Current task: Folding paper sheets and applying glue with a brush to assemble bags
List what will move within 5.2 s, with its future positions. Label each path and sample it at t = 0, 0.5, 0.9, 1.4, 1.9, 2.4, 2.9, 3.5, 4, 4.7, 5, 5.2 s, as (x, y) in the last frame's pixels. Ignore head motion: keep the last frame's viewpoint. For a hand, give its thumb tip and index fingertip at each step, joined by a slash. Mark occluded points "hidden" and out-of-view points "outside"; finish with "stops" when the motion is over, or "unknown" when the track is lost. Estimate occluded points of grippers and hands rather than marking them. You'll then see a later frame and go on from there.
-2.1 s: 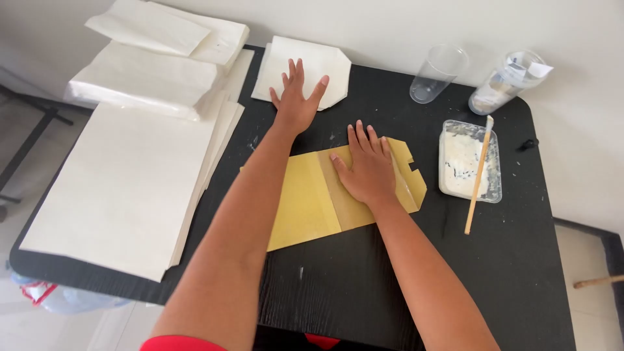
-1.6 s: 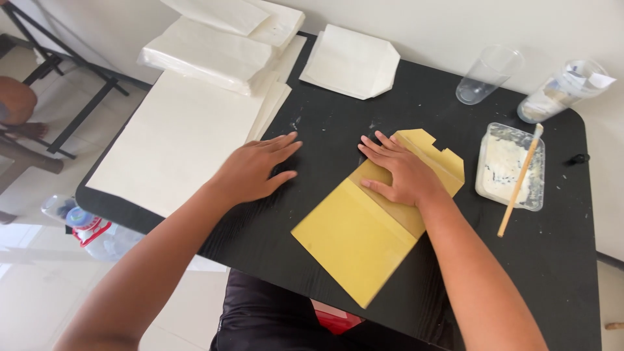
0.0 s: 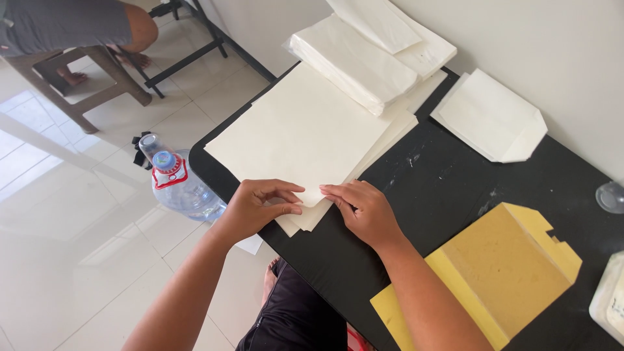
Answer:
white paper sheet: (297, 135) (301, 131) (302, 131) (303, 129) (306, 131) (307, 134) (312, 132) (305, 137) (291, 127) (284, 136) (271, 190) (276, 213)
left hand: (301, 211)/(304, 189) (307, 198)/(313, 178) (309, 205)/(316, 176) (298, 197)/(306, 174) (302, 202)/(308, 182) (296, 206)/(305, 192) (298, 190)/(307, 180) (290, 163)/(302, 171) (276, 155)/(289, 159) (256, 236)/(240, 189) (178, 245)/(193, 242) (144, 241)/(155, 233)
right hand: (327, 193)/(321, 191) (329, 192)/(331, 184) (328, 194)/(343, 183) (329, 195)/(340, 178) (324, 201)/(333, 186) (323, 201)/(338, 187) (333, 189)/(348, 180) (350, 172)/(357, 161) (373, 115)/(380, 92) (315, 166)/(310, 149) (375, 163)/(368, 162) (411, 170)/(408, 169)

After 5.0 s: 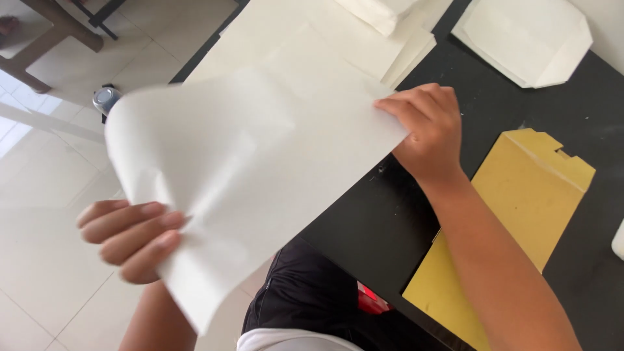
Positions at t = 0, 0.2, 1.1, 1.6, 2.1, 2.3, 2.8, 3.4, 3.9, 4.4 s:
yellow cardboard template: (507, 219) (507, 219) (507, 219) (507, 219) (485, 238) (471, 235) (473, 174) (440, 179) (505, 240) (472, 228)
white paper sheet: (258, 161) (257, 182) (514, 171) (551, 192) outside outside (614, 241) (566, 197) (556, 218) (511, 207)
left hand: (145, 248)/(167, 238) (95, 253)/(109, 237) (507, 68)/(468, 106) (585, 88)/(553, 110) (541, 152)/(570, 121) (525, 158)/(558, 133) (527, 63)/(517, 65) (514, 25)/(498, 33) (588, 126)/(573, 125) (528, 123)/(523, 127)
right hand: (387, 107)/(379, 105) (438, 114)/(433, 113) outside outside outside outside outside outside (609, 245)/outside (550, 242)/(564, 214)

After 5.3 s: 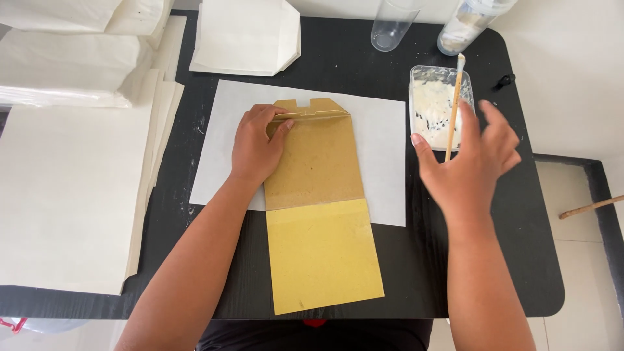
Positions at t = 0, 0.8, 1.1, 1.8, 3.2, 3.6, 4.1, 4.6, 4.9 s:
yellow cardboard template: (317, 202) (329, 204) (329, 201) (323, 199) (316, 204) stops
clear plastic glue tray: (440, 107) (460, 115) stops
right hand: (416, 137)/(458, 106) (427, 152)/(472, 122) (421, 139)/(460, 106) (379, 152)/(375, 129) stops

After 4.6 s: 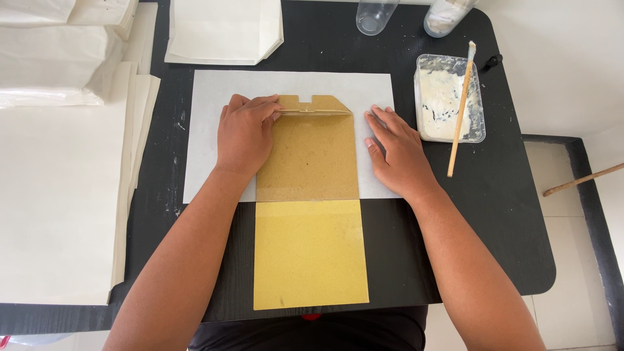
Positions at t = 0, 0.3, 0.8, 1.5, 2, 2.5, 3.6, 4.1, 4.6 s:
white paper sheet: (359, 137) (359, 137) (359, 137) (359, 137) (234, 134) (236, 135) (240, 130) stops
left hand: (277, 110)/(281, 113) (277, 108)/(281, 113) (276, 110)/(279, 111) (330, 158)/(320, 122) (325, 158)/(316, 115) (324, 157)/(315, 115) (322, 156)/(312, 115) (306, 151)/(313, 104) (316, 150)/(312, 116)
right hand: (368, 141)/(365, 117) (368, 141)/(365, 117) (370, 141)/(365, 116) (369, 141)/(365, 118) (371, 142)/(371, 110) (365, 147)/(379, 118) (371, 121)/(375, 129) (309, 129)/(321, 140) (345, 165)/(336, 132)

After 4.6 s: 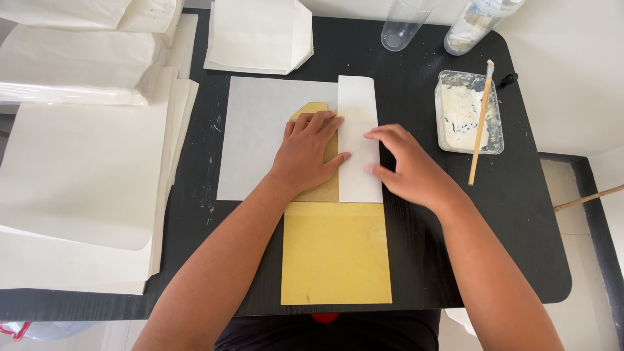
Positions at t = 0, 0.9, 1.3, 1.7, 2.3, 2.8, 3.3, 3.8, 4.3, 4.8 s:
white paper sheet: (265, 138) (278, 138) (276, 138) (278, 137) (278, 138) (272, 142) (274, 140) (276, 141) (280, 144) (275, 142)
left hand: (345, 154)/(341, 122) (346, 154)/(358, 123) (380, 126)/(379, 97) (376, 144)/(381, 113) (354, 196)/(355, 157) (351, 195)/(353, 157) (348, 192)/(353, 158) (257, 133)/(230, 103) (271, 130)/(262, 102) (243, 127)/(243, 132)
right hand: (375, 168)/(368, 137) (367, 193)/(371, 156) (368, 193)/(373, 155) (369, 193)/(373, 155) (378, 169)/(373, 154) (360, 106)/(366, 89) (342, 119)/(345, 94) (337, 121)/(344, 95) stops

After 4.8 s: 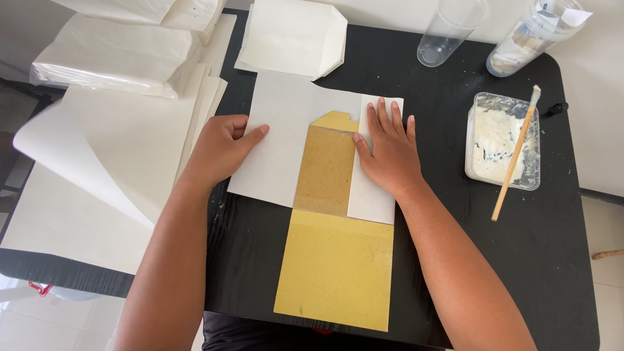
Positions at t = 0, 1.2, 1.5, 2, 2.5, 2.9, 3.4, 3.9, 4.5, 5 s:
yellow cardboard template: (341, 222) (341, 222) (341, 222) (342, 272) (360, 280) (365, 279) stops
white paper sheet: (291, 148) (349, 145) (353, 152) (360, 154) (371, 163) (367, 172) (368, 168) (367, 169) (374, 161) (384, 158)
left hand: (260, 130)/(260, 135) (344, 183)/(353, 167) (352, 175)/(348, 135) (360, 180)/(355, 135) (367, 181)/(367, 145) (382, 147)/(397, 129) (395, 147)/(403, 118) (393, 148)/(396, 113) (370, 206)/(374, 168) (387, 206)/(388, 164)
right hand: (355, 134)/(369, 109) (374, 135)/(377, 102) (381, 133)/(388, 99) (368, 174)/(381, 141) (369, 186)/(372, 156) (369, 186)/(372, 156) (373, 227)/(379, 176) (365, 209)/(376, 170) (384, 196)/(392, 167) (409, 181)/(401, 170)

